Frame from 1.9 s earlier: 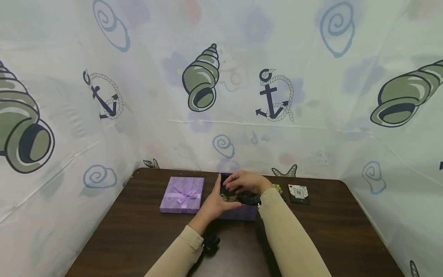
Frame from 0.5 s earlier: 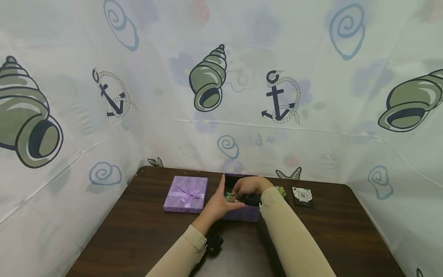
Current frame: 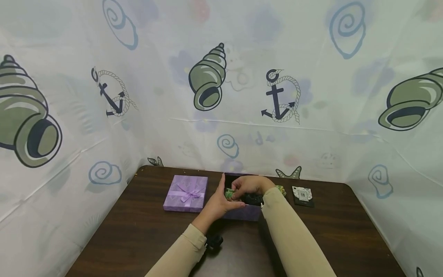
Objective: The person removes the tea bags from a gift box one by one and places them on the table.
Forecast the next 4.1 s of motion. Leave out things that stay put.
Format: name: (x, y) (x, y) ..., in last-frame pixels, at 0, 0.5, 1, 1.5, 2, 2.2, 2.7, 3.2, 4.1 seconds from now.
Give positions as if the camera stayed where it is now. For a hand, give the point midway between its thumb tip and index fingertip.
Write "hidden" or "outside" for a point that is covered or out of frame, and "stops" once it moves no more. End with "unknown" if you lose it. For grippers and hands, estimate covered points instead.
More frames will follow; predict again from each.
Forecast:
green and black tea bag: (230, 194) (233, 192) (235, 190) (239, 186) (258, 173) (268, 173) (283, 172) (314, 181) (324, 198)
right hand: (229, 196) (227, 189) (227, 190) (232, 186) (251, 168) (260, 170) (282, 173) (310, 182) (320, 200)

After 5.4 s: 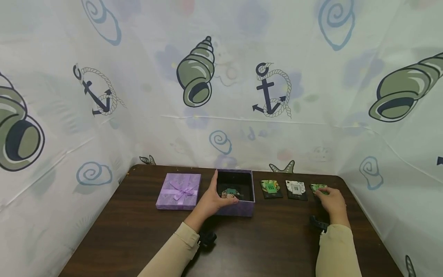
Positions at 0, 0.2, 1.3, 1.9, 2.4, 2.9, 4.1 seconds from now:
right hand: (313, 189) (319, 183) (280, 170) (244, 173) (224, 175) (218, 182) (222, 196)

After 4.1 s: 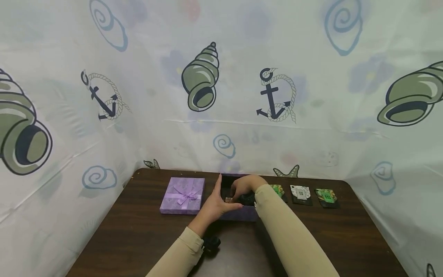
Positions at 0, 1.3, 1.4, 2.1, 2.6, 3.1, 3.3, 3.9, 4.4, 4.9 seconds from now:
beige and black tea bag: (230, 199) (229, 196) (228, 196) (236, 187) (253, 179) (273, 192) (280, 199) (279, 216) stops
right hand: (226, 200) (221, 191) (221, 190) (230, 176) (251, 171) (272, 183) (276, 191) (277, 210) (275, 216) (275, 217)

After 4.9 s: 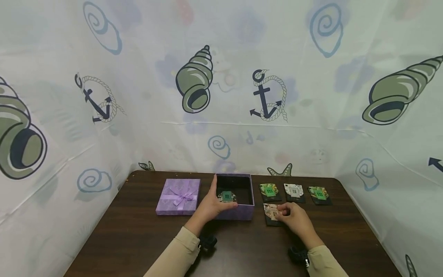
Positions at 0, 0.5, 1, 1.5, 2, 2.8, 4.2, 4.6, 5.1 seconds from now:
right hand: (270, 214) (271, 210) (271, 198) (259, 185) (235, 179) (224, 183) (220, 200) (223, 200) (223, 196)

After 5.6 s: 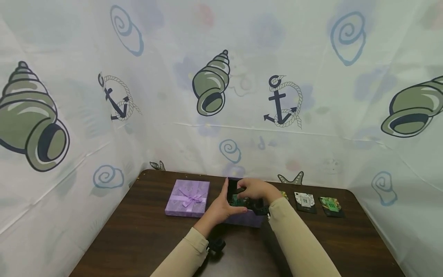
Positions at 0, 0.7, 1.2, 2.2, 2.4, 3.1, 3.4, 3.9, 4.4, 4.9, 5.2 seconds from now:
teal and black tea bag: (238, 199) (249, 193) (258, 186) (309, 219) (315, 227) (314, 230) (312, 230) (311, 230) (312, 231) stops
right hand: (233, 195) (240, 185) (255, 186) (306, 216) (310, 221) (306, 227) (305, 228) (305, 228) (309, 223) (299, 214) (280, 213)

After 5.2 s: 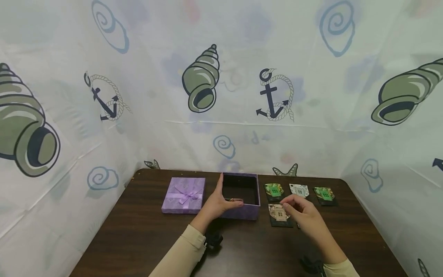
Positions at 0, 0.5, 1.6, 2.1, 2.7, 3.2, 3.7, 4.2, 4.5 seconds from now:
right hand: (276, 203) (256, 193) (226, 190) (226, 194) (226, 200) (225, 205) (224, 202) (220, 197) (225, 197)

